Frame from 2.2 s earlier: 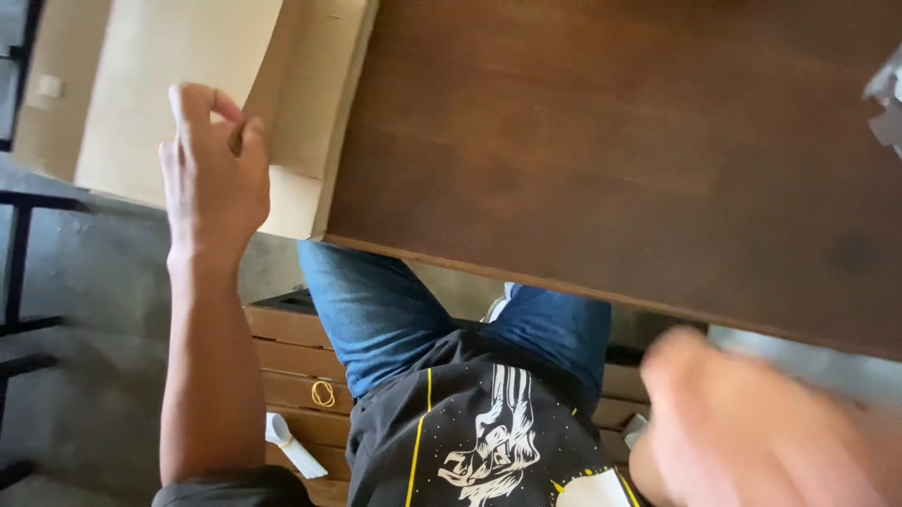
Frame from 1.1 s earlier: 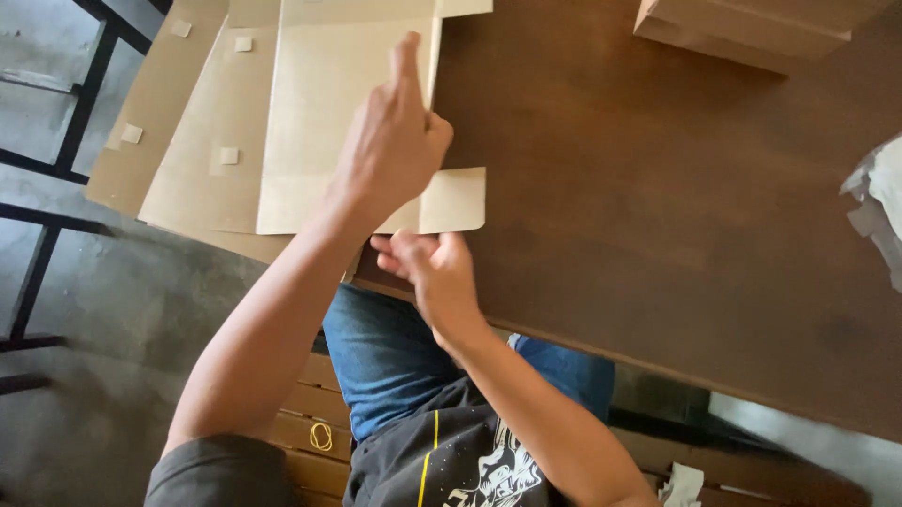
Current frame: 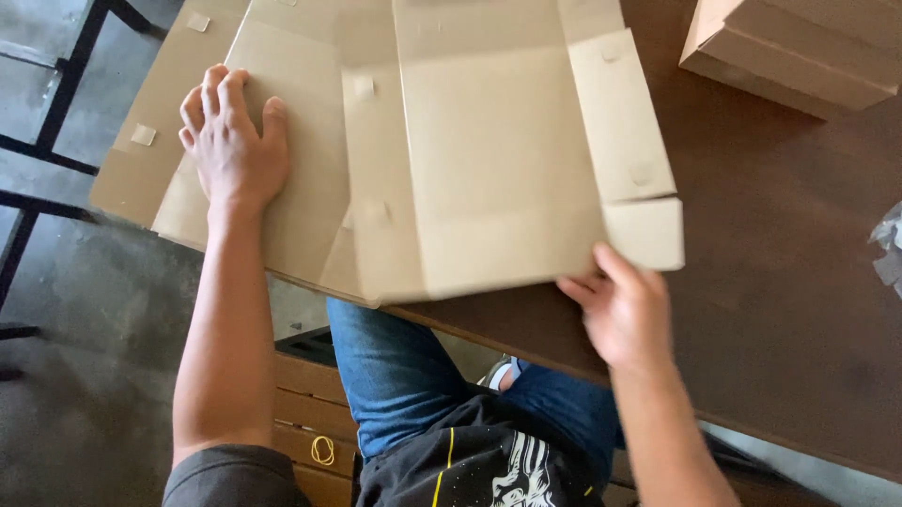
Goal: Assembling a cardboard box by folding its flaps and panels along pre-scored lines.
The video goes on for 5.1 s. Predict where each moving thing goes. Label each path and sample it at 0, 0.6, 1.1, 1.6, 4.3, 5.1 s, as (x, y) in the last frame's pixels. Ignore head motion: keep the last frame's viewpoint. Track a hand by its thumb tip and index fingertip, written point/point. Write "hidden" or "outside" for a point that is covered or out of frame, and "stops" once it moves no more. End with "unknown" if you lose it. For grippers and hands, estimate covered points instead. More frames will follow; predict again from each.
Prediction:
flat cardboard box blank with window: (493, 113) (643, 270) (660, 290) (634, 250) (634, 250) (615, 260)
stack of assembled brown boxes: (792, 49) (792, 49) (792, 49) (792, 49) outside outside
left hand: (274, 105)/(248, 82) (241, 105)/(267, 90) (244, 114)/(259, 90) (252, 107)/(246, 95) outside (382, 232)/(378, 175)
right hand: (599, 250)/(594, 244) (873, 316)/(872, 329) outside (875, 366)/outside outside (819, 295)/(845, 277)

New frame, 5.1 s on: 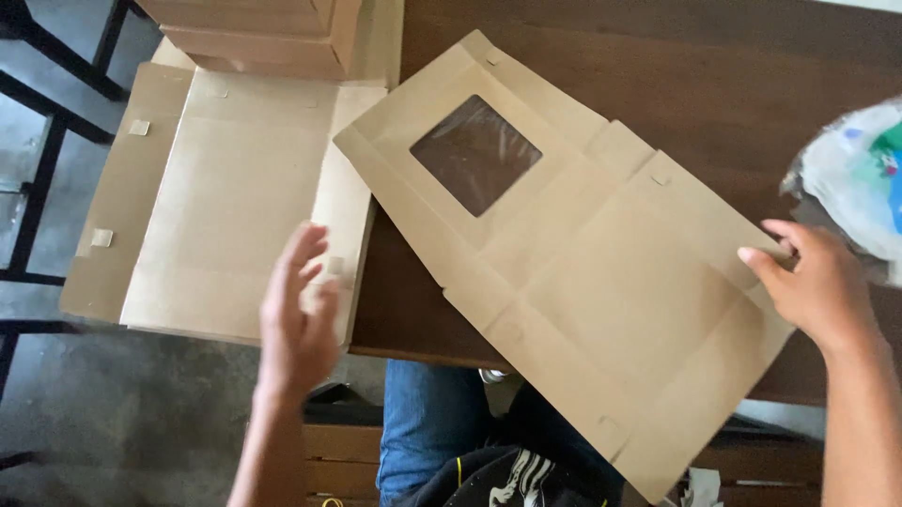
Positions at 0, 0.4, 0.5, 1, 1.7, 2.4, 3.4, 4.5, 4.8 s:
flat cardboard box blank with window: (571, 261) (600, 211) (598, 179) (576, 137) (572, 129) (561, 113) (567, 125) (568, 142) (571, 126)
left hand: (324, 279)/(312, 228) (477, 342)/(481, 295) (514, 358)/(515, 302) (520, 309)/(506, 253) (523, 309)/(502, 245) (549, 282)/(537, 211) (550, 275)/(534, 211) (507, 251)/(519, 230) (515, 224)/(518, 206)
right hand: (749, 252)/(769, 231) (766, 267)/(777, 273) (754, 251)/(764, 254) (713, 215)/(715, 199) (707, 215)/(704, 195) (695, 187)/(695, 168) (838, 264)/(818, 214) (681, 234)/(666, 209) (684, 216)/(672, 205)

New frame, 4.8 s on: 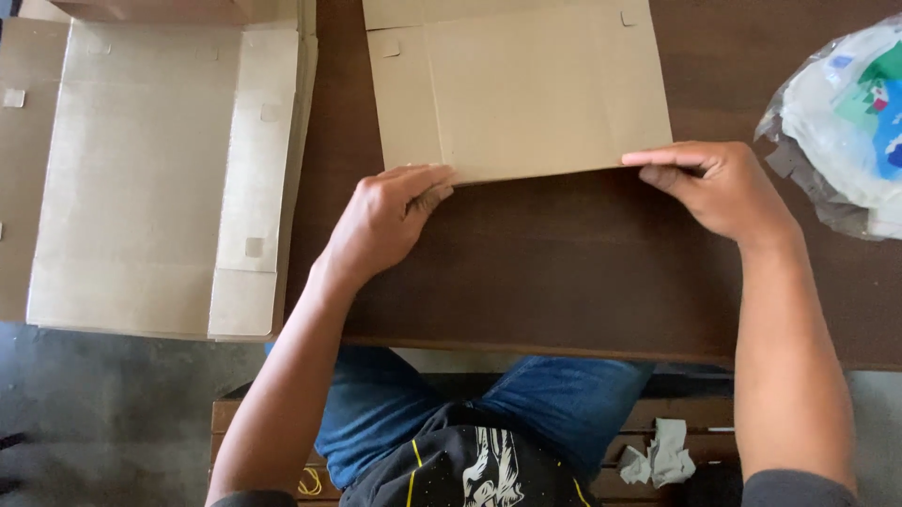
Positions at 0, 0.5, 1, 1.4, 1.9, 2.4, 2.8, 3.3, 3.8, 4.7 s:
flat cardboard box blank with window: (519, 70) (531, 62) (535, 47) (529, 52) (534, 46) (530, 20) outside outside outside (534, 68)
left hand: (448, 193)/(452, 171) (445, 116)/(440, 112) (447, 122)/(448, 93) (468, 124)/(470, 98) (466, 118)/(487, 121) (469, 117)/(484, 116) (476, 121)/(485, 111) (477, 125)/(485, 115) (478, 127)/(484, 116) (470, 133)/(475, 116)
right hand: (641, 173)/(630, 160) (651, 106)/(669, 112) (648, 90)/(702, 42) (638, 101)/(667, 71) (590, 152)/(578, 129) (486, 192)/(479, 164) (487, 179)/(481, 170) (494, 171)/(479, 163) (495, 172)/(480, 162) (501, 168)/(483, 153)

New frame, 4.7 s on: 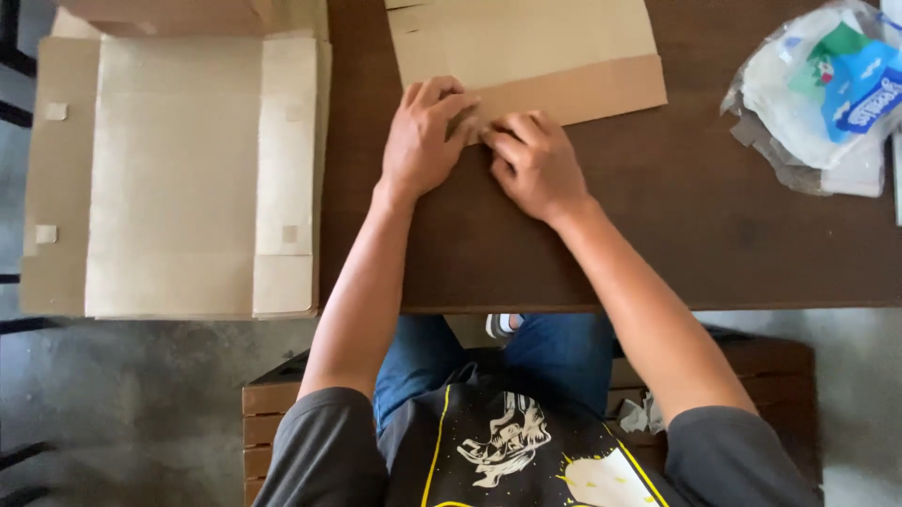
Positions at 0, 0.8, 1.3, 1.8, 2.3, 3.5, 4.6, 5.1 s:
flat cardboard box blank with window: (524, 54) (532, 57) (528, 56) (526, 57) (525, 53) (527, 60) (527, 34) (520, 16)
right hand: (499, 144)/(483, 132) (494, 156)/(479, 137) (567, 139)/(559, 120) (617, 131)/(621, 106) (537, 141)/(542, 117) (588, 136)/(587, 115) (454, 179)/(458, 145) (570, 140)/(574, 115)

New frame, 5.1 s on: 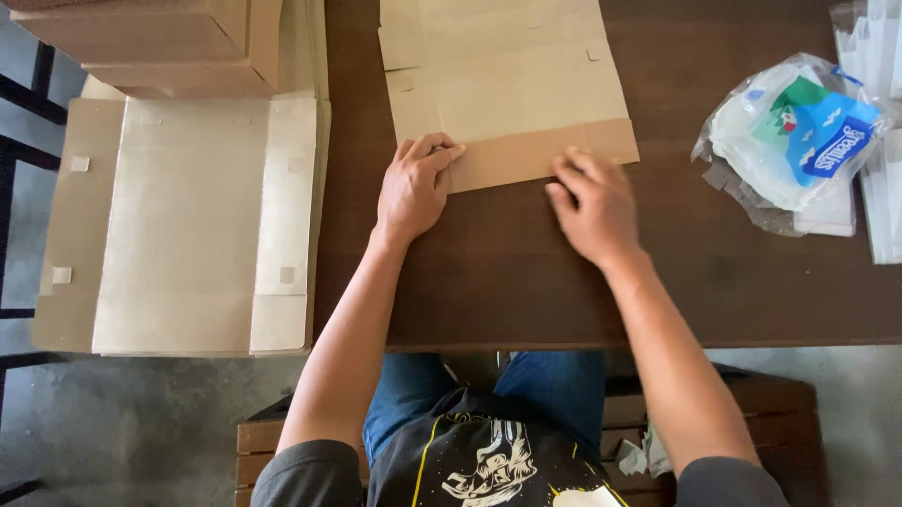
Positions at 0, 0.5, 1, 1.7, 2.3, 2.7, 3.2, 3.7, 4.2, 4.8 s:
flat cardboard box blank with window: (500, 82) (501, 82) (510, 102) (526, 105) (526, 124) (518, 138) (530, 119) (516, 134) (510, 139) (508, 143)
left hand: (444, 169)/(461, 153) (478, 199)/(463, 153) (484, 203)/(459, 157) (458, 219)/(474, 166) (467, 195)/(450, 185) (447, 185)/(416, 179) (429, 90)/(400, 67) (426, 104)/(394, 73) (429, 124)/(409, 72) (473, 200)/(453, 149)
right hand: (551, 188)/(554, 165) (596, 171)/(612, 141) (624, 166)/(644, 130) (662, 163)/(655, 148) (706, 153)/(675, 141) (622, 164)/(630, 157) (620, 160)/(632, 174) (617, 164)/(620, 136) (617, 166)/(626, 133) (610, 167)/(602, 151)

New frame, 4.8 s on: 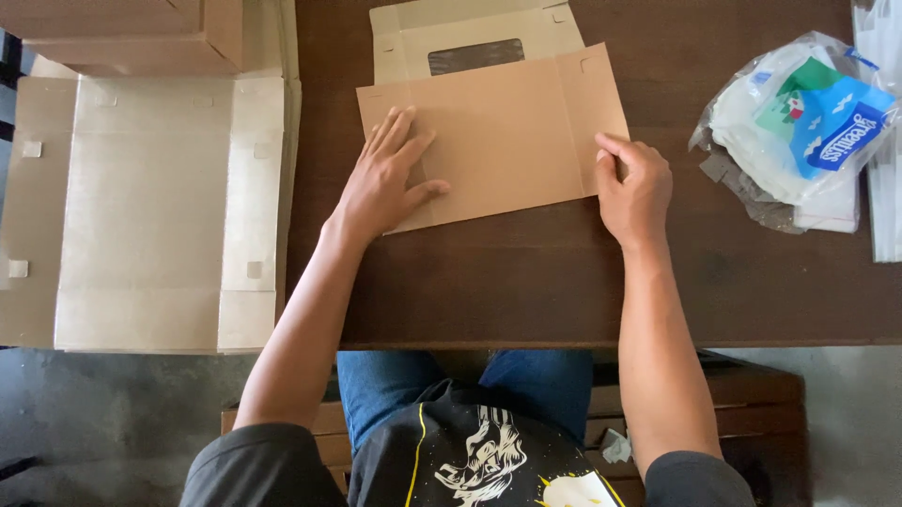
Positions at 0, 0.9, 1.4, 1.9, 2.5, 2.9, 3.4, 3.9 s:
flat cardboard box blank with window: (493, 130) (497, 116) (497, 127) (499, 141) (495, 149) (499, 144) (504, 132) (500, 128)
left hand: (454, 192)/(435, 135) (460, 205)/(446, 143) (457, 199)/(447, 143) (427, 169)/(441, 146) (424, 167)/(436, 144) (435, 173)/(437, 143) (442, 183)/(438, 144) (442, 180)/(439, 143)
right hand: (603, 156)/(595, 139) (602, 168)/(598, 151) (577, 175)/(572, 158) (518, 216)/(508, 198) (441, 241)/(434, 223) (539, 232)/(531, 216) (583, 203)/(592, 177) (524, 217)/(514, 200)

